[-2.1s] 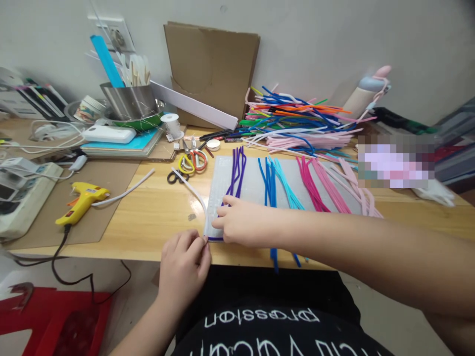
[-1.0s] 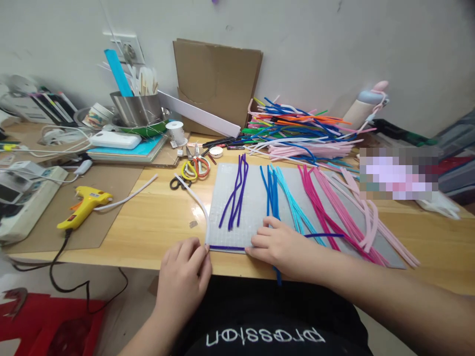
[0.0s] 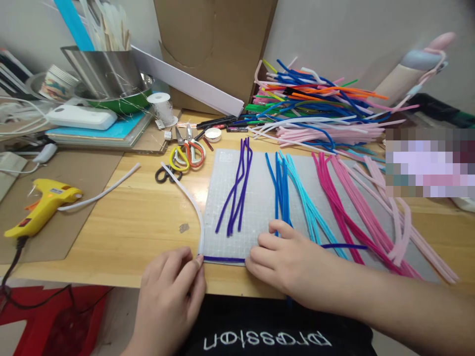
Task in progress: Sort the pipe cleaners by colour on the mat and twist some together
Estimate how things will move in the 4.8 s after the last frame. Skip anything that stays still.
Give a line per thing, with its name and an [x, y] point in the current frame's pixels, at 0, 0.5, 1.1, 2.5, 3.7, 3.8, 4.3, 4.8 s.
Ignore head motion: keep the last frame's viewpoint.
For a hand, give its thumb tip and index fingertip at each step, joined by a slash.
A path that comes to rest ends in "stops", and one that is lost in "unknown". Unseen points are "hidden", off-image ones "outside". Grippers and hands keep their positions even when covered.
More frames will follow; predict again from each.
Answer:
purple pipe cleaner: [239, 261] [234, 262] [237, 265] [215, 263] [174, 254] [177, 248] [216, 265] [218, 259]
white pipe cleaner: [194, 203] [192, 204] [189, 205] [189, 206] [189, 205] [188, 205] [189, 210] [187, 209]
left hand: [199, 268]/[203, 264] [199, 269]/[201, 268] [197, 271]/[200, 272] [197, 272]/[199, 271] [192, 277]/[196, 268] [193, 276]/[197, 271] [196, 277]/[201, 270] [201, 270]/[200, 269]
right hand: [262, 270]/[258, 272] [255, 266]/[256, 270] [257, 271]/[248, 268] [240, 281]/[245, 277] [197, 290]/[201, 289] [203, 278]/[205, 278] [260, 274]/[255, 270] [252, 267]/[248, 271]

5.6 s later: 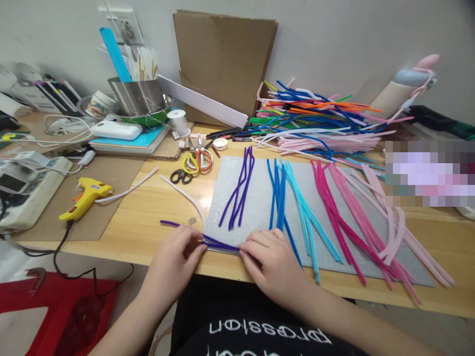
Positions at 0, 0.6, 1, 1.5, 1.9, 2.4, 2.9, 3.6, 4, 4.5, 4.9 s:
purple pipe cleaner: [217, 243] [217, 243] [217, 242] [217, 243] [219, 248] [220, 247] [222, 245] [221, 243] [218, 245] [225, 218] [269, 243]
white pipe cleaner: [192, 201] [193, 201] [194, 200] [194, 199] [194, 200] [197, 200] [200, 199] [202, 198] [199, 199] [196, 201] [195, 200]
left hand: [202, 244]/[203, 243] [204, 246]/[202, 249] [203, 246]/[203, 247] [203, 245]/[204, 247] [203, 243]/[206, 246] [205, 244]/[206, 246] [206, 245]/[207, 244] [209, 247]/[212, 246] stops
right hand: [245, 252]/[241, 257] [245, 254]/[242, 257] [245, 254]/[244, 259] [245, 256]/[247, 261] [251, 251]/[248, 255] [253, 277]/[240, 257] [250, 275]/[238, 251] [249, 265]/[238, 254] [241, 240]/[238, 247] [236, 234]/[236, 240] [262, 249]/[253, 259]

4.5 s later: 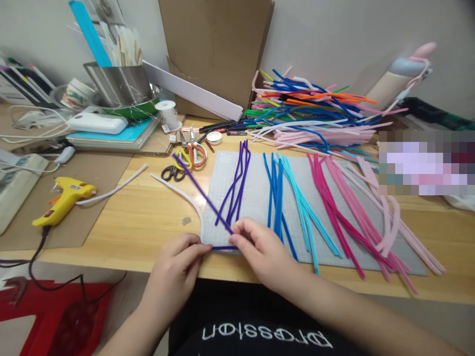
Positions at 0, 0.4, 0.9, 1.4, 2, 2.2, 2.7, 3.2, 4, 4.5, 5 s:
purple pipe cleaner: [221, 218] [269, 242] [230, 247] [262, 282] [271, 279] [272, 281] [275, 284] [275, 284] [236, 217] [208, 237] [209, 235]
left hand: [202, 253]/[212, 249] [200, 250]/[209, 247] [200, 249]/[209, 249] [200, 249]/[209, 250] [204, 255]/[212, 256] [208, 265]/[218, 252] [217, 275]/[240, 256] [218, 266]/[243, 256] [218, 269]/[236, 258] [218, 272]/[243, 256] [219, 272]/[241, 253]
right hand: [233, 235]/[234, 241] [261, 250]/[252, 260] [257, 253]/[243, 253] [255, 268]/[232, 250] [265, 261]/[253, 260] [265, 259]/[258, 263] [265, 262]/[251, 261] [263, 260]/[251, 259] [237, 237]/[232, 247] [235, 234]/[219, 222] [264, 272]/[240, 257]

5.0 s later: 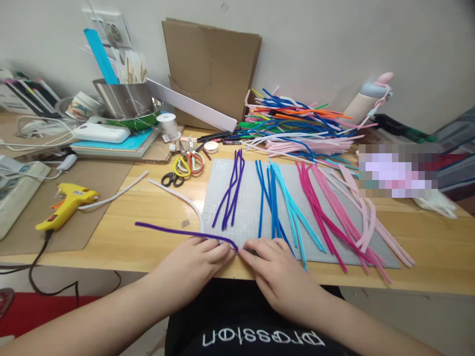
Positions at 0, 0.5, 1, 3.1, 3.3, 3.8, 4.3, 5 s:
purple pipe cleaner: [208, 235] [208, 234] [210, 237] [210, 238] [209, 238] [209, 238] [207, 238] [204, 245]
left hand: [217, 269]/[237, 251] [217, 274]/[239, 253] [217, 273]/[237, 252] [201, 256]/[203, 253] [204, 249]/[193, 254] [198, 249]/[189, 249] [201, 250]/[202, 243] [195, 258]/[200, 252]

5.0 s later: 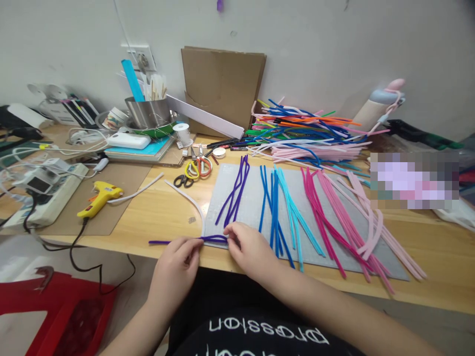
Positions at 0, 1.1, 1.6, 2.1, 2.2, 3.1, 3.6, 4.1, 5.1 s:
purple pipe cleaner: [206, 238] [207, 236] [207, 236] [209, 239] [208, 238] [204, 235] [206, 237] [203, 235] [216, 194]
white pipe cleaner: [193, 202] [195, 203] [196, 201] [198, 201] [198, 199] [196, 196] [198, 196] [199, 195] [207, 155]
left hand: [198, 248]/[203, 244] [198, 250]/[204, 241] [200, 251]/[203, 247] [202, 249]/[203, 250] [202, 250]/[203, 249] [201, 269]/[215, 253] [200, 269]/[216, 259] [201, 262]/[216, 255] [240, 219]/[237, 221]
right hand: [234, 240]/[225, 237] [233, 241]/[226, 240] [234, 241]/[226, 238] [237, 251]/[237, 249] [236, 249]/[236, 252] [236, 243]/[236, 248] [242, 264]/[233, 251] [236, 253]/[232, 249] [239, 227]/[244, 228]

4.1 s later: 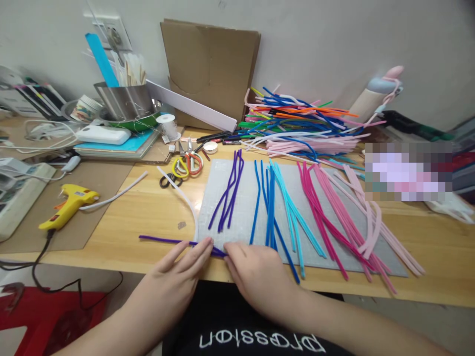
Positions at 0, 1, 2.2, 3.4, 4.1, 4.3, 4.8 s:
purple pipe cleaner: [194, 244] [207, 203] [282, 138] [271, 146] [263, 149] [263, 148] [269, 155]
white pipe cleaner: [188, 199] [193, 154] [366, 104] [359, 102] [328, 105] [332, 96] [324, 141]
left hand: [193, 278]/[210, 266] [237, 234]/[234, 235] [291, 171]/[284, 173] [284, 161]/[277, 156] [282, 158]/[276, 159] [283, 159]/[275, 160] [287, 171]/[278, 174]
right hand: [232, 263]/[228, 258] [237, 246]/[242, 243] [280, 177]/[271, 186] [283, 175]/[276, 183] [279, 178]/[271, 184] stops

